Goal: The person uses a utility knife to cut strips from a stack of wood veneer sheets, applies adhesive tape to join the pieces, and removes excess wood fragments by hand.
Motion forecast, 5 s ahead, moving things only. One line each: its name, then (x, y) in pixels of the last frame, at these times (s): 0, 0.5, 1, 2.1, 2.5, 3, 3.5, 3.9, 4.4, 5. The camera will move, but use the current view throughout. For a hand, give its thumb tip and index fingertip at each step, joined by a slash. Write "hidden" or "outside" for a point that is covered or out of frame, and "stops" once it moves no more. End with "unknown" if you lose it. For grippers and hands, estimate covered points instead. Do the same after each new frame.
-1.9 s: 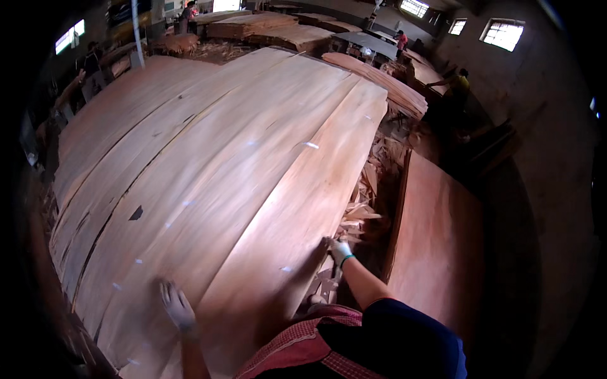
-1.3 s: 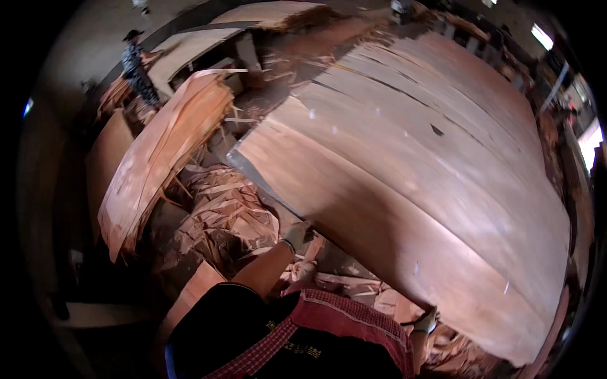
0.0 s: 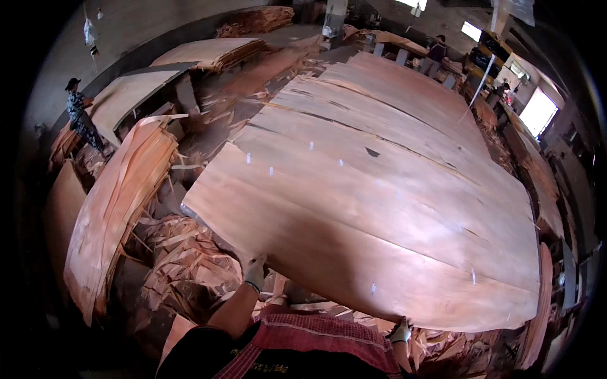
utility knife: (396, 330) (403, 324) (410, 318) (407, 324) (406, 326) hidden hidden hidden hidden (379, 249)
large taped veneer sheet: (356, 204) (402, 210) (424, 228) (404, 210) (364, 211) (372, 209) (367, 207) (365, 205) (357, 203) (359, 200)
left hand: (265, 253)/(265, 256) (263, 248)/(267, 249) (268, 244)/(272, 242) (265, 243)/(268, 244) (269, 254)/(269, 254) (282, 260)/(281, 259) (278, 258)/(276, 258) (278, 259)/(276, 257) (272, 262)/(272, 263) (278, 215)/(275, 203)
right hand: (405, 317)/(403, 321) (408, 313)/(413, 306) (421, 309)/(420, 310) (419, 311)/(414, 310) (424, 312)/(419, 313) (434, 310)/(429, 309) (432, 309)/(429, 309) (432, 314)/(429, 313) (435, 317)/(433, 316) (378, 249)/(378, 245)

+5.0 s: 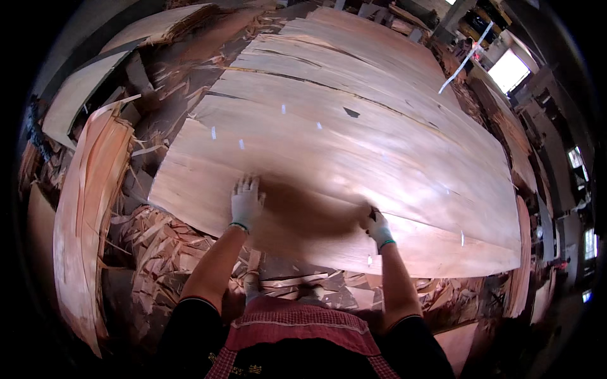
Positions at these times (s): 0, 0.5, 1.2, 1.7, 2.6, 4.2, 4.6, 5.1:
utility knife: (371, 214) (237, 215) (211, 220) (311, 247) (421, 270) (508, 273) hidden hidden
large taped veneer sheet: (346, 166) (410, 164) stops
left hand: (259, 193)/(254, 180) (161, 196)/(160, 188) (162, 199)/(160, 190) (220, 231)/(223, 222) (393, 275)/(401, 255) (475, 267)/(473, 266) (468, 269)/(464, 267) (458, 276)/(457, 274)
right hand: (370, 215)/(369, 210) (238, 220)/(239, 212) (212, 223)/(213, 221) (313, 253)/(311, 250) (414, 272)/(415, 271) (509, 276)/(510, 273) (521, 275)/(522, 275) (515, 270)/(514, 267)

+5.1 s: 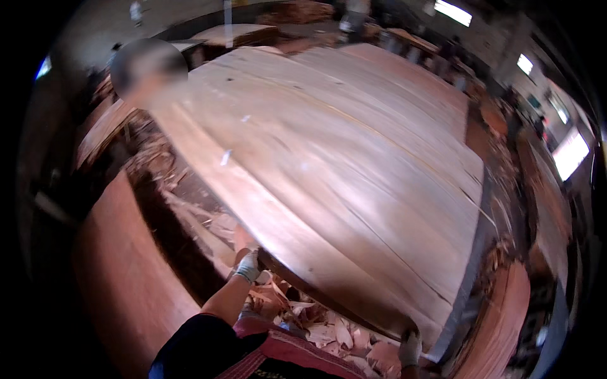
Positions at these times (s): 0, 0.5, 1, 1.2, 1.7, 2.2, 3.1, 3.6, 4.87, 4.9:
utility knife: hidden hidden (379, 283) (301, 254) (200, 201) (113, 138) (159, 67) (207, 34) (237, 92) (237, 93)
long flexible veneer strip: (299, 289) (241, 259) (149, 209) (124, 190) (96, 145) (88, 107) (127, 57) (175, 40) (206, 81) (206, 80)
left hand: (253, 246)/(258, 247) (203, 245)/(207, 245) (114, 201)/(118, 201) (95, 183)/(98, 183) (72, 137)/(75, 133) (61, 109)/(59, 102) (113, 61)/(112, 60) (163, 19)/(159, 19) (219, 81)/(220, 79) (219, 80)/(220, 78)
right hand: (406, 336)/(409, 331) (407, 323)/(413, 311) (371, 284)/(382, 272) (295, 256)/(305, 245) (194, 205)/(197, 204) (118, 145)/(119, 132) (158, 69)/(160, 66) (205, 37)/(208, 33) (234, 92)/(237, 95) (234, 93)/(237, 95)

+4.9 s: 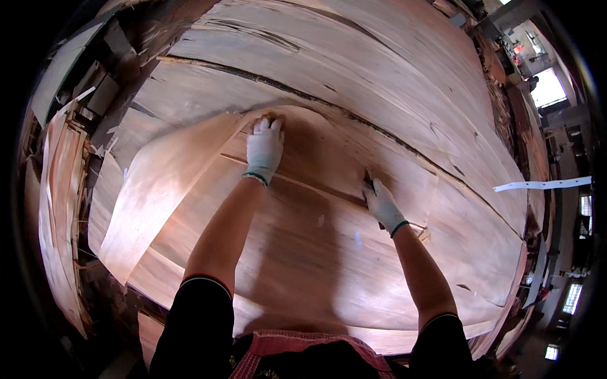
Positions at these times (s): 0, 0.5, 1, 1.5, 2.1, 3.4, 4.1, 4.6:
utility knife: (370, 184) (282, 137) (429, 211) (330, 145) (441, 188) hidden (98, 316) (53, 264)
long flexible veneer strip: (232, 137) (237, 129) (238, 130) (243, 127) (276, 140) (218, 255) (75, 343) hidden
left hand: (282, 133)/(276, 121) (284, 138)/(281, 114) (291, 142)/(281, 123) (295, 145)/(277, 122) (296, 151)/(291, 129) (151, 295)/(166, 283) unknown
right hand: (365, 187)/(370, 188) (288, 139)/(291, 141) (424, 211)/(423, 200) (341, 150)/(342, 148) (429, 183)/(436, 182) (495, 348)/(513, 346) (94, 315)/(93, 304) (50, 260)/(51, 259)

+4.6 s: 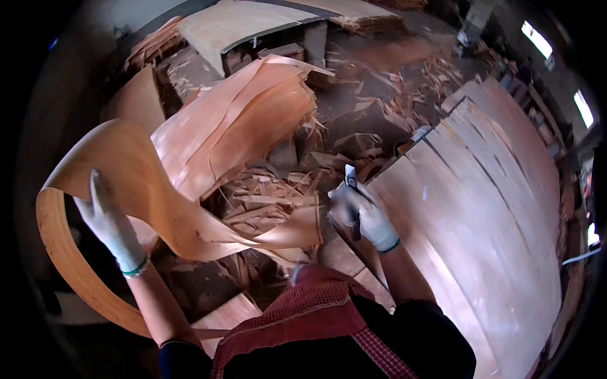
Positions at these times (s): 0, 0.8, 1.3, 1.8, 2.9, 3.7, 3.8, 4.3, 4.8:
utility knife: (352, 199) (390, 182) (425, 160) (437, 155) (406, 135) (391, 157) (386, 157) (397, 139) (415, 142)
long flexible veneer strip: (119, 161) (377, 15) (436, 50) (482, 68) (496, 131) (492, 181) (483, 193) (469, 188) (464, 188)
left hand: (94, 176)/(85, 166) (378, 26)/(376, 15) (427, 36)/(428, 35) (481, 57)/(487, 56) (526, 121)/(538, 132) (435, 152)/(437, 161) (420, 153)/(422, 165) stops
right hand: (351, 191)/(343, 191) (404, 174)/(397, 173) (439, 159)/(429, 158) (439, 148)/(440, 156) (409, 132)/(409, 136) (396, 155)/(394, 158) (390, 154)/(388, 158) (395, 133)/(393, 138) (412, 140)/(413, 143)

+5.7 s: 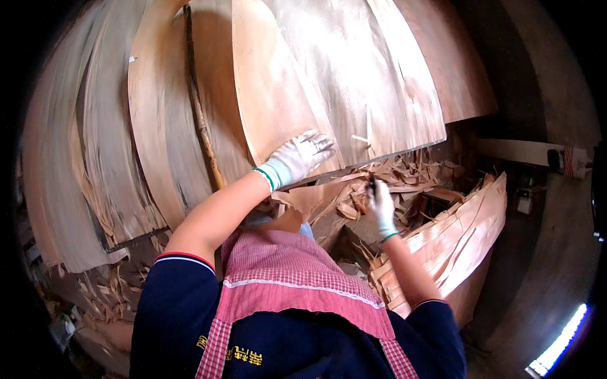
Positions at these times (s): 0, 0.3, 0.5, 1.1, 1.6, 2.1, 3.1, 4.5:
utility knife: (372, 184) (351, 168) (335, 157) (283, 89) (309, 219) (277, 69) (308, 154) (230, 151)
long flexible veneer strip: (266, 52) (249, 38) (257, 24) outside outside outside (143, 15) (152, 368)
short tapered veneer piece: hidden hidden hidden hidden hidden (293, 153) (291, 117) (295, 135)
left hand: (318, 160)/(334, 149) (306, 135)/(310, 116) (314, 135)/(319, 114) (280, 64)/(286, 45) (283, 69)/(279, 51) (270, 81)/(275, 47) (206, 32)/(205, 29) outside
right hand: (368, 186)/(373, 183) (320, 224)/(316, 217) (333, 165)/(333, 160) (278, 77)/(289, 79) (303, 223)/(312, 220) (283, 73)/(288, 72) (305, 161)/(314, 157) (211, 144)/(226, 139)

